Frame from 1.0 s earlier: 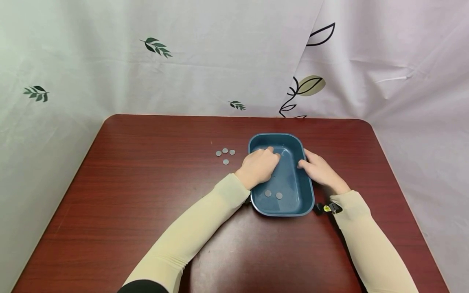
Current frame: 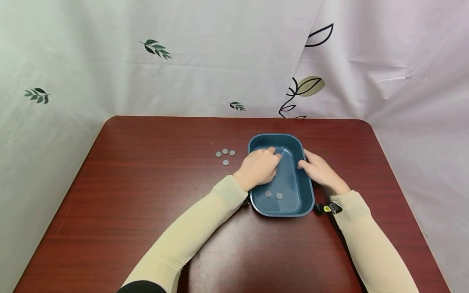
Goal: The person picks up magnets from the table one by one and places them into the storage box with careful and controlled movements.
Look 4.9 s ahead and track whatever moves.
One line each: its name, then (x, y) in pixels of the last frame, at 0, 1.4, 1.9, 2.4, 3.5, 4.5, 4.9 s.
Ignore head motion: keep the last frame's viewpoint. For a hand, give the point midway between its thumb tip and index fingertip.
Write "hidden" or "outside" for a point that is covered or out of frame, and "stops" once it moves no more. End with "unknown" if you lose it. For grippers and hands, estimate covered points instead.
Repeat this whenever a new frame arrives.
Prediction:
left hand: (276, 163) (273, 162) (252, 154) (231, 151) (217, 155) (213, 156) (212, 156)

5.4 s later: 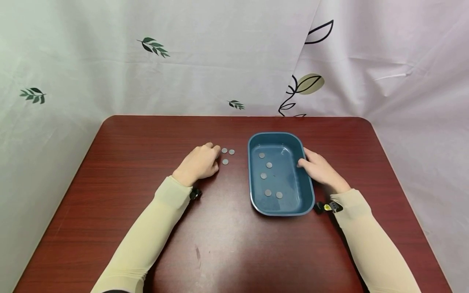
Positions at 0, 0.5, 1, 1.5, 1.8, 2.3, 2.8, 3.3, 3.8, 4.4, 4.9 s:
left hand: (209, 159) (210, 160) (211, 160) (216, 158) (222, 157) (225, 157) (232, 159) (242, 160) (251, 163) (267, 169) (278, 175)

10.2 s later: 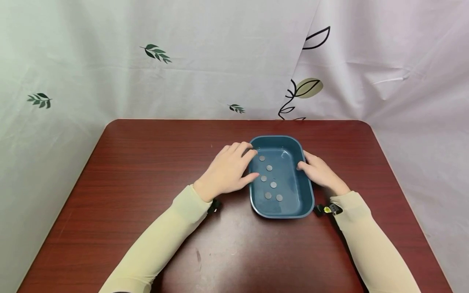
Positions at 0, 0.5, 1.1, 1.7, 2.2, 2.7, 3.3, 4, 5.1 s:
left hand: (254, 164) (239, 161) (232, 162) (228, 164) (227, 162) (225, 162) (221, 161) (219, 162) (227, 161)

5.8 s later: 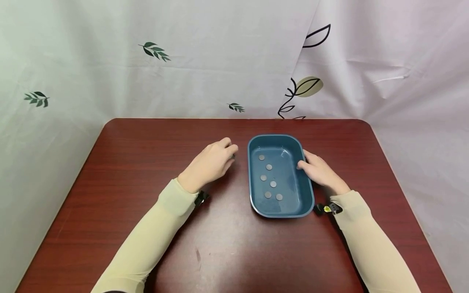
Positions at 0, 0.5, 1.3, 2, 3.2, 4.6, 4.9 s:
left hand: (229, 158) (239, 153) (260, 157) (264, 162) (263, 170) stops

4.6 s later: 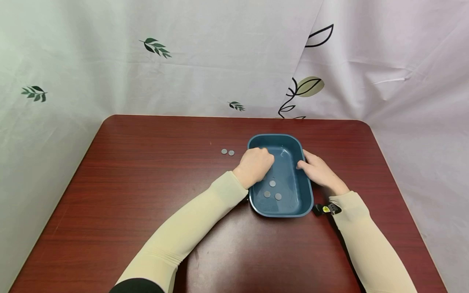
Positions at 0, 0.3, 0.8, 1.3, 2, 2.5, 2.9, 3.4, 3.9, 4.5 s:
left hand: (262, 167) (262, 166) (265, 164) (266, 161) (262, 154) (239, 147) (229, 148) (224, 152) (220, 153) (218, 153)

